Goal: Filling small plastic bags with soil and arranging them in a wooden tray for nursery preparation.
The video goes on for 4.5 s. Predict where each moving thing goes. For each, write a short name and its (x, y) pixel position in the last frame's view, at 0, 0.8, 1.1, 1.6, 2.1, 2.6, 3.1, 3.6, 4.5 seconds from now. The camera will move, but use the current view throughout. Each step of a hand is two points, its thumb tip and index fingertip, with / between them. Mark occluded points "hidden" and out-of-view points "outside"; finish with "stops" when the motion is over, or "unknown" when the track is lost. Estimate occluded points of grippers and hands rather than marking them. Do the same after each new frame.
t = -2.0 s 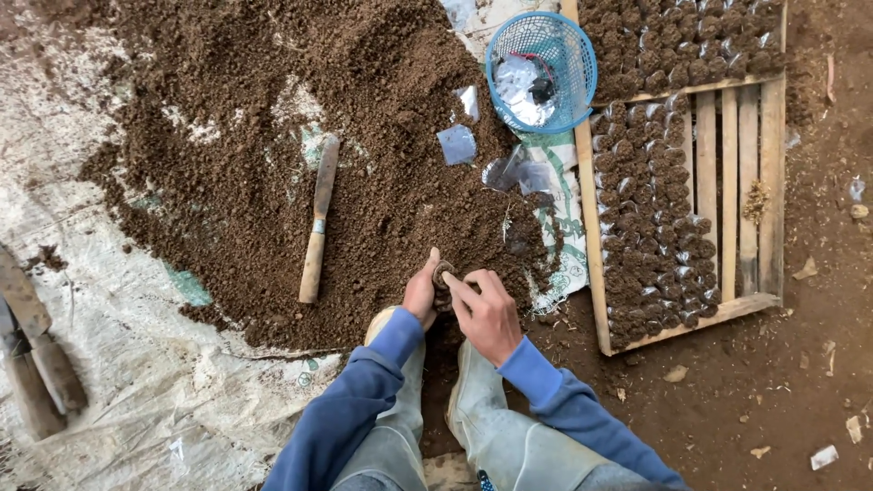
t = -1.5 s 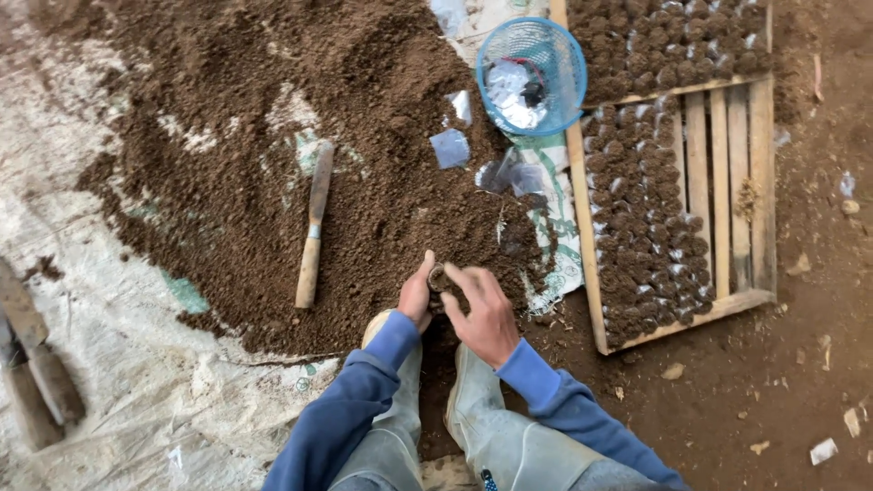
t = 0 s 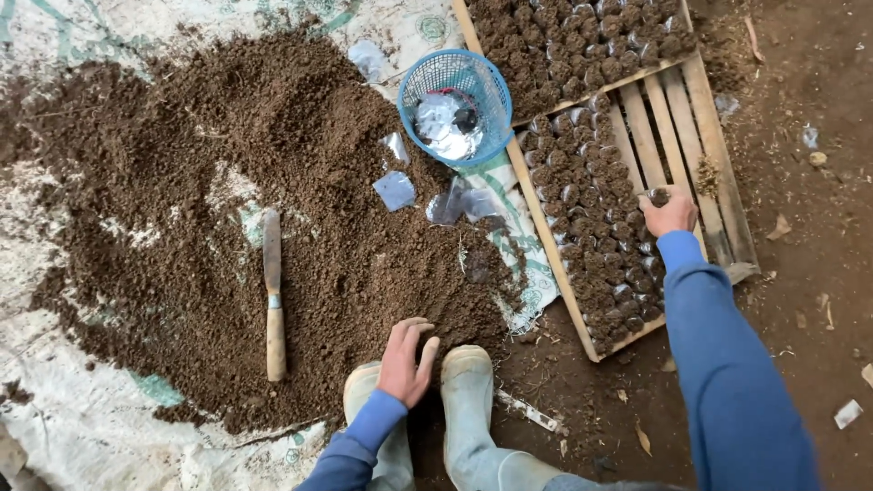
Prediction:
small soil-filled plastic bag: (659, 198) (654, 200) (652, 201) (642, 208) stops
small clear plastic bag: (475, 265) (475, 265) (475, 265) (475, 265) (479, 264) (440, 321) (443, 325) (436, 328) (444, 331)
left hand: (435, 342)/(431, 328) (437, 343)/(430, 328) (437, 342)/(431, 328) (439, 340)/(431, 329) (437, 334)/(432, 323) (433, 321)/(435, 309) (437, 321)/(433, 310) (444, 329)/(431, 302) (441, 328)/(440, 328)
right hand: (643, 199)/(657, 193) (657, 189)/(655, 195) (655, 197)/(652, 185) (669, 180)/(679, 171) (482, 272)/(494, 273) (457, 323)/(452, 316) (458, 326)/(453, 319) (459, 328)/(456, 320) (457, 315)/(455, 334)

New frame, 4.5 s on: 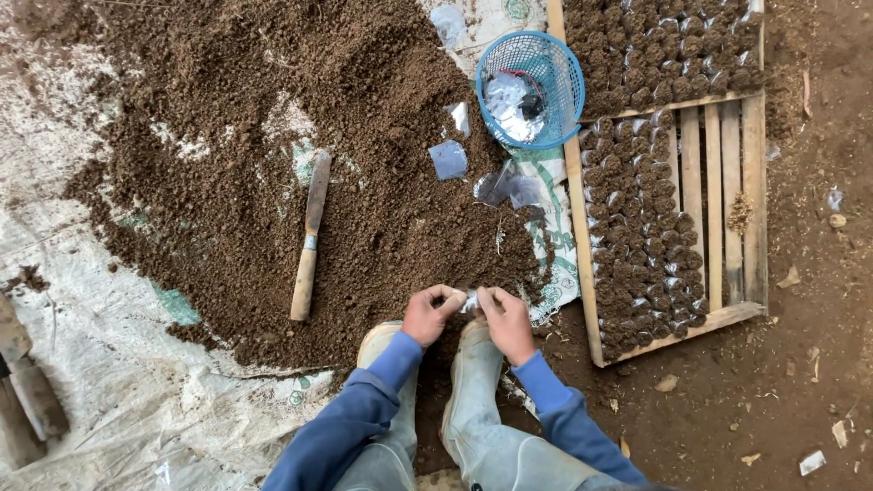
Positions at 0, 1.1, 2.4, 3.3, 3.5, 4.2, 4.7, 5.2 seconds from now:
small clear plastic bag: (469, 300) (465, 310) (466, 291) (452, 288) (445, 279) (380, 269) (361, 267) (342, 276)
left hand: (463, 298)/(461, 298) (463, 300)/(462, 301) (459, 301)/(464, 294) (452, 290)/(450, 286) (448, 283)/(436, 274) (382, 273)/(365, 269) (357, 277)/(347, 267) (343, 287)/(331, 285)
right hand: (482, 288)/(475, 306) (473, 305)/(468, 303) (470, 294)/(472, 289) (451, 311)/(450, 306) (445, 303)/(443, 298) (436, 331)/(412, 257) (437, 297)/(410, 262) (428, 357)/(424, 345)

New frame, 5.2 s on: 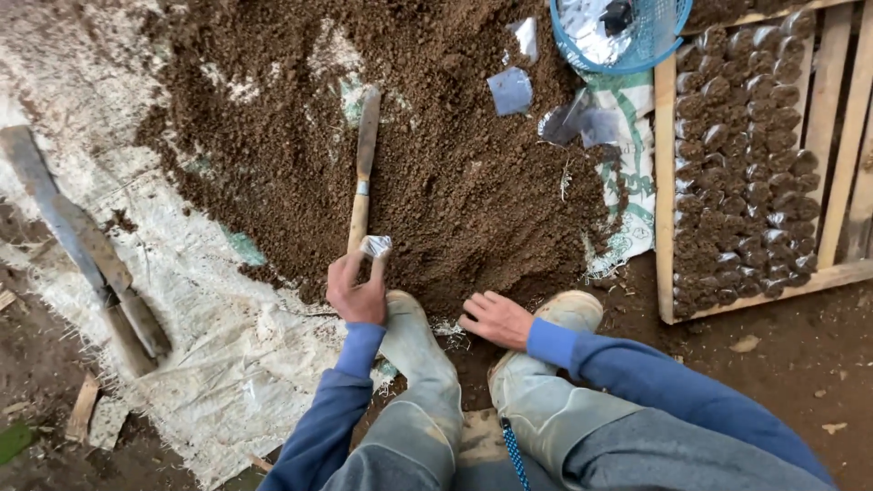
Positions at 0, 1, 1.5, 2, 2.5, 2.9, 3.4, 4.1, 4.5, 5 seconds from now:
small clear plastic bag: (377, 247) (399, 287) (458, 362) (451, 347) (446, 332) (441, 321) (438, 280) (456, 267) (457, 265) (440, 259)
left hand: (381, 256)/(368, 253) (406, 293)/(390, 294) (455, 370)/(445, 361) (446, 340)/(448, 336) (448, 329)/(448, 324) (438, 332)/(439, 321) (435, 281)/(436, 275) (449, 274)/(443, 271) (450, 281)/(458, 269) (447, 269)/(432, 255)
right hand: (471, 329)/(466, 317) (449, 342)/(451, 339) (471, 340)/(471, 337) (545, 308)/(543, 301) (579, 274)/(577, 277) (570, 261)/(610, 263) (506, 281)/(520, 248) (465, 269)/(465, 269) (462, 272)/(460, 273) (460, 257)/(468, 253)

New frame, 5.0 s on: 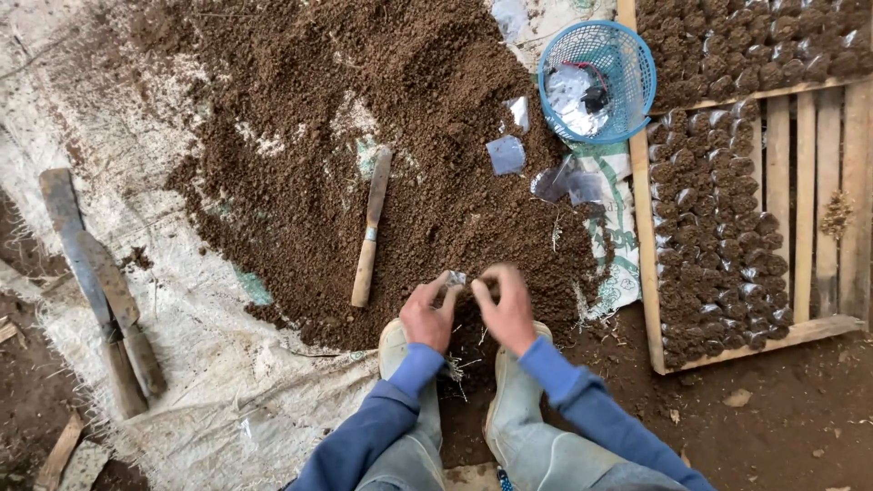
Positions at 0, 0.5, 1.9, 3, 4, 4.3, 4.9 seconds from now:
small clear plastic bag: (456, 280) (444, 276) (461, 274) (474, 284) (435, 266) (446, 265) (457, 275)
left hand: (462, 289)/(448, 275) (451, 287)/(439, 284) (457, 278)/(460, 272) (464, 294)/(472, 275) (429, 277)/(431, 255) (441, 275)/(445, 258) (443, 284)/(456, 264)
right hand: (474, 278)/(481, 275) (487, 295)/(464, 249) (472, 286)/(476, 265) (483, 292)/(485, 273) (427, 296)/(436, 276) (463, 264)/(468, 256) (460, 280)/(472, 262)

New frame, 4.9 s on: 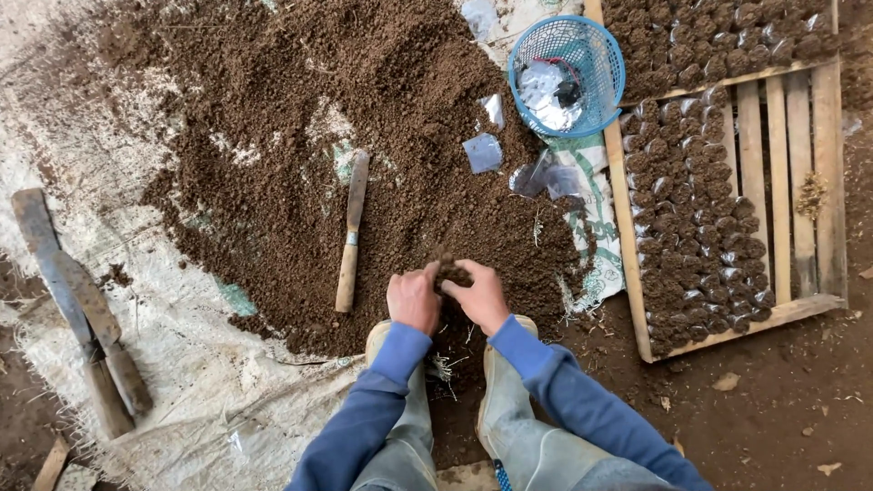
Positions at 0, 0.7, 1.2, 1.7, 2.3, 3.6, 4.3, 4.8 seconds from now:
small clear plastic bag: (441, 277) (459, 283) (458, 286) (470, 271) (474, 291) (467, 295) (457, 310) (443, 290)
left hand: (427, 287)/(439, 266) (455, 299)/(452, 273) (455, 305)/(457, 275) (470, 284)/(461, 265) (451, 257)/(470, 278) (456, 267)/(471, 284) (445, 285)/(463, 300) (419, 264)/(454, 279)
right hand: (443, 282)/(454, 264) (467, 287)/(463, 269) (459, 286)/(463, 274) (487, 271)/(482, 264) (487, 295)/(485, 290) (479, 285)/(475, 283) (431, 138)/(439, 101) (464, 290)/(471, 250)

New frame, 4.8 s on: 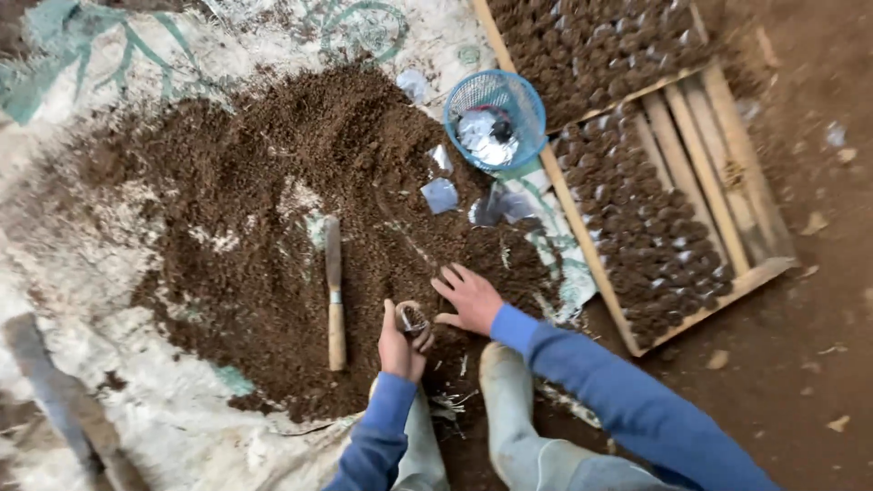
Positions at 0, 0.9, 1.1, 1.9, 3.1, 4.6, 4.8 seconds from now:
small clear plastic bag: (411, 319) (439, 312) (439, 311) (447, 312) (441, 312) (427, 311) (428, 310)
left hand: (384, 298)/(419, 307) (420, 291)/(444, 304) (421, 291)/(445, 303) (430, 292)/(457, 301) (421, 291)/(453, 303) (407, 288)/(428, 311) (410, 286)/(430, 310)
right hand: (433, 319)/(435, 280) (438, 309)/(438, 301) (439, 306)/(437, 299) (447, 322)/(449, 316) (451, 322)/(449, 317) (452, 291)/(467, 264) (462, 317)/(476, 291)

